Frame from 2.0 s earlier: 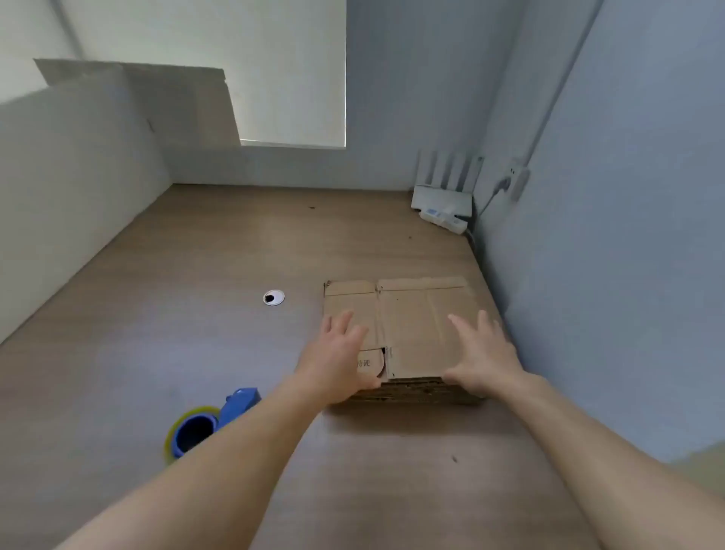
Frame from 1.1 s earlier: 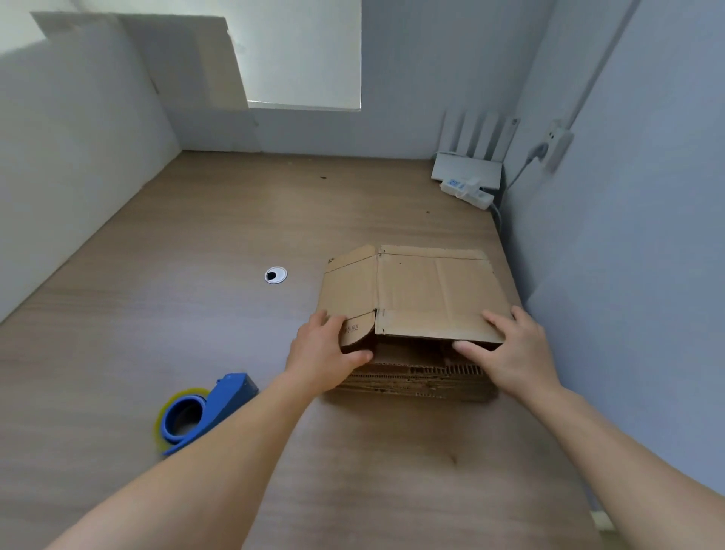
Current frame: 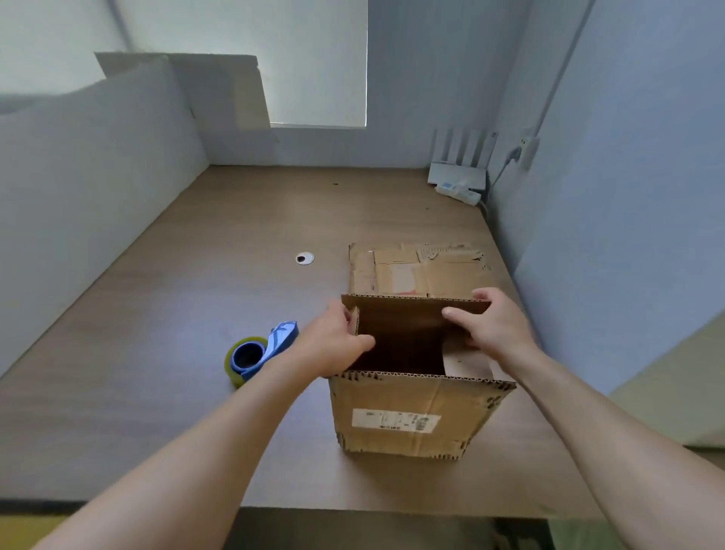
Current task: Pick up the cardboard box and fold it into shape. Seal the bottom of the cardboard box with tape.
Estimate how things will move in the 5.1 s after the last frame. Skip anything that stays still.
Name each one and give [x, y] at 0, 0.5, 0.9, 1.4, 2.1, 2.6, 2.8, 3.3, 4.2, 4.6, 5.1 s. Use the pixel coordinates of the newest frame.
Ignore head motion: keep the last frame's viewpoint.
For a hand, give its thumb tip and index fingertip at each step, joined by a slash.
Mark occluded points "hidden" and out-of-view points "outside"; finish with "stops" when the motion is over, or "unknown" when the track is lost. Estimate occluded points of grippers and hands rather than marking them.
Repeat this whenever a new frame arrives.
small brown cardboard box: [410, 380] [417, 390] [414, 396] [394, 406] [380, 389] [361, 380] [361, 379] [373, 381] [382, 382] [387, 392] [389, 397]
blue tape dispenser with yellowish roll: [261, 353] [261, 353] [261, 353] [261, 353] [261, 353] [263, 352] [265, 351] [328, 330] [310, 349] [353, 343] [373, 344]
left hand: [367, 333]/[349, 317] [374, 363]/[344, 340] [371, 349]/[368, 339] [350, 359]/[339, 343] [347, 348]/[336, 331] [280, 372]/[262, 362] [267, 367]/[260, 362] [301, 348]/[295, 335] [294, 352]/[280, 346] [375, 336]/[353, 327] [395, 340]/[374, 331]
right hand: [442, 311]/[463, 298] [458, 318]/[477, 347] [457, 358]/[459, 353] [433, 367]/[433, 351] [370, 383]/[375, 357] [371, 375]/[369, 354] [376, 366]/[369, 354] [387, 341]/[388, 313] [415, 331]/[400, 332] [452, 345]/[453, 366] [464, 365]/[460, 387]

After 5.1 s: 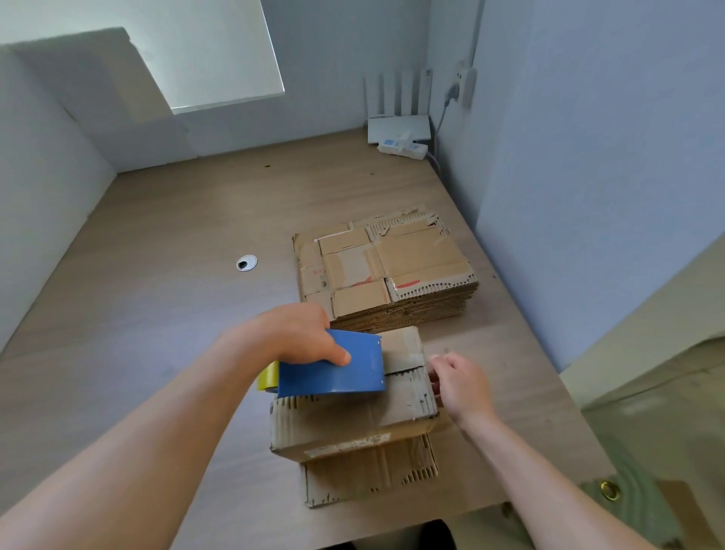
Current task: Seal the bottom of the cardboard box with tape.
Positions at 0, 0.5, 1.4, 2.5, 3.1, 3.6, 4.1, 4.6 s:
small brown cardboard box: [357, 417] [360, 414] [368, 402] [366, 403] [356, 408] [368, 405] [355, 429] [336, 427]
blue tape dispenser with yellowish roll: [325, 364] [324, 364] [205, 413] [201, 437] [201, 437] [201, 437] [201, 437] [204, 421]
left hand: [348, 355]/[323, 348] [349, 353]/[324, 348] [221, 399]/[190, 397] [316, 387]/[273, 359] [304, 379]/[264, 357] [307, 377]/[273, 351] [301, 395]/[254, 367] [229, 423]/[204, 406]
right hand: [434, 357]/[434, 384] [409, 349]/[403, 368] [407, 348]/[405, 378] [404, 349]/[407, 384] [341, 406]/[343, 345] [384, 366]/[389, 315] [381, 407]/[410, 429] [320, 442]/[323, 379]

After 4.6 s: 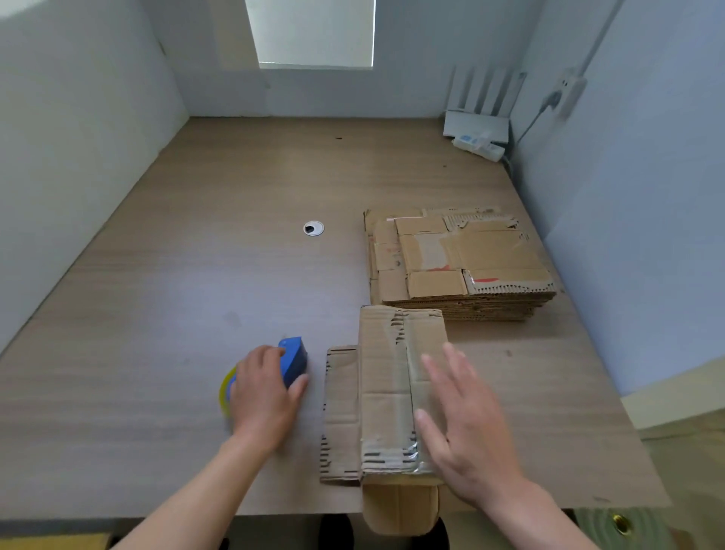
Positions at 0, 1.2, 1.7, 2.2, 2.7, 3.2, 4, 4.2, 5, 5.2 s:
blue tape dispenser with yellowish roll: [270, 370] [347, 314] [321, 300] [323, 295] [322, 299] [294, 310] [262, 342] [261, 358] [256, 365] [256, 365]
left hand: [303, 376]/[280, 354] [303, 331]/[303, 325] [329, 287]/[295, 292] [332, 279]/[307, 280] [330, 281]/[305, 283] [298, 295]/[272, 296] [273, 350]/[259, 352] [269, 373]/[257, 363] [383, 309]/[387, 313] [378, 303]/[382, 321]
right hand: [416, 410]/[425, 351] [405, 294]/[402, 288] [445, 300]/[455, 310] [438, 309]/[450, 330] [420, 309]/[433, 271] [393, 347]/[405, 300] [389, 347]/[405, 298] [390, 347]/[407, 299] [396, 328]/[398, 313] [408, 313]/[400, 317]

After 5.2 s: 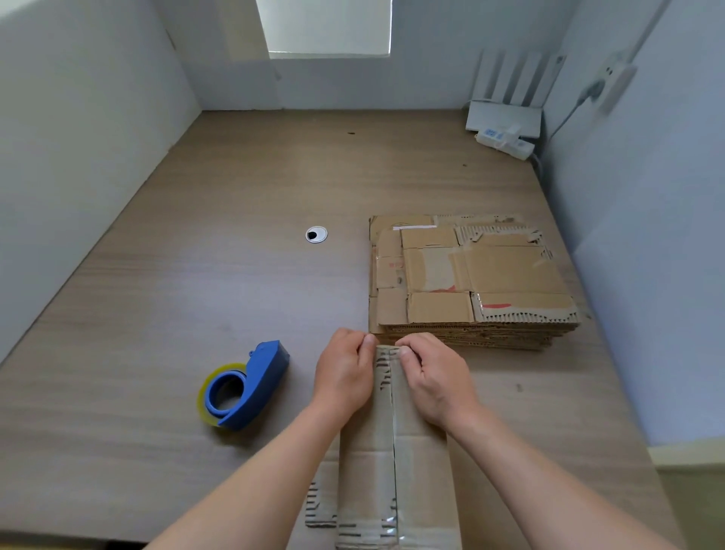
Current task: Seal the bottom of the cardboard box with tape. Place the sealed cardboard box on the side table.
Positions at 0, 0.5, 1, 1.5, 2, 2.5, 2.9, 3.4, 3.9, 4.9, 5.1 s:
small brown cardboard box: [394, 448] [402, 445] [400, 470] [448, 418] [443, 449] [416, 465] [402, 453] [397, 463] [404, 458] stops
blue tape dispenser with yellowish roll: [244, 386] [244, 386] [244, 386] [244, 386] [244, 386] [244, 386] [248, 375] [254, 375] [308, 337] [317, 345] [323, 343]
left hand: [369, 334]/[373, 353] [373, 331]/[358, 318] [395, 473]/[391, 381] [404, 450]/[360, 385] [389, 423]/[354, 376] [400, 417]/[384, 380] [280, 412]/[250, 383] [254, 400]/[236, 394] [267, 376]/[268, 355] [311, 343]/[293, 344] [323, 343]/[303, 341]
right hand: [401, 347]/[394, 350] [427, 342]/[409, 357] [466, 379]/[468, 420] [516, 431]/[536, 403] [507, 454]/[516, 466] [430, 458]/[452, 384] [408, 432]/[433, 382] [390, 415]/[397, 373] [380, 345]/[387, 290] [440, 358]/[435, 362] [440, 358]/[433, 357]

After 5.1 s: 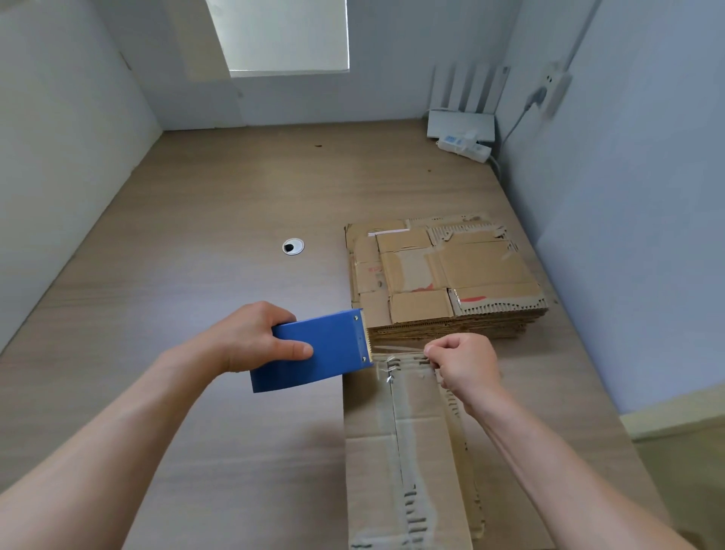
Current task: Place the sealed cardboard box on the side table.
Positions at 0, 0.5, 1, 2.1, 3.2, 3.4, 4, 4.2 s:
small brown cardboard box: [404, 454] [402, 453] [400, 454] [398, 456] [397, 460] [402, 460] [400, 476] [392, 476]
blue tape dispenser with yellowish roll: [312, 350] [315, 351] [276, 363] [249, 399] [250, 421] stops
left hand: [313, 349]/[293, 349] [315, 345]/[296, 346] [276, 359]/[257, 360] [267, 400]/[260, 374] [354, 353]/[358, 361] [379, 368]/[346, 338] [392, 498]/[343, 439] [386, 492]/[354, 450]
right hand: [425, 353]/[419, 352] [392, 386]/[405, 340] [393, 393]/[405, 341] [390, 394]/[404, 343] [413, 346]/[406, 349] [418, 345]/[398, 351] [425, 491]/[440, 433] [427, 479]/[428, 437]

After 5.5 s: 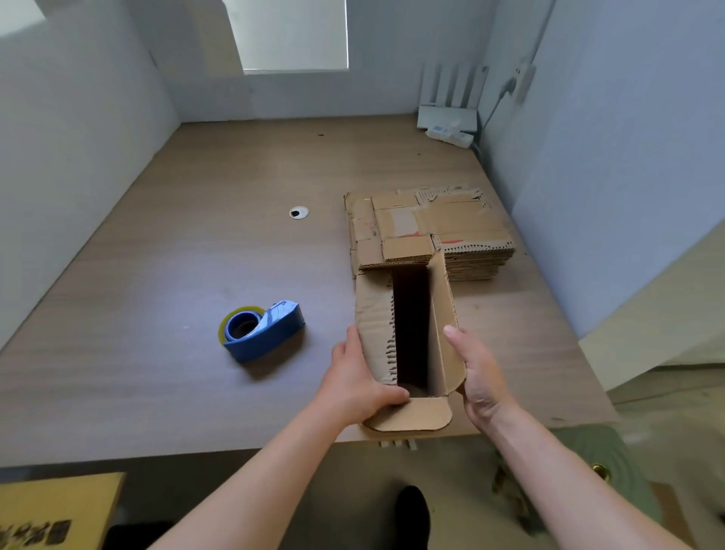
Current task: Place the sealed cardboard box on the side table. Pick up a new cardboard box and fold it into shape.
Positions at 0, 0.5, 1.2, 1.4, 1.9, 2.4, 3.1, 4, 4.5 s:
small brown cardboard box: [408, 340] [414, 342] [396, 328] [369, 330] [238, 409] outside outside outside outside
left hand: [412, 391]/[366, 326] [361, 353]/[361, 337] [345, 358]/[336, 324] [321, 367]/[312, 320] [189, 492]/[172, 437] outside outside outside outside
right hand: [444, 325]/[428, 324] [460, 368]/[455, 366] [438, 359]/[432, 370] [412, 351]/[421, 294] [304, 408]/[264, 339] outside outside outside outside

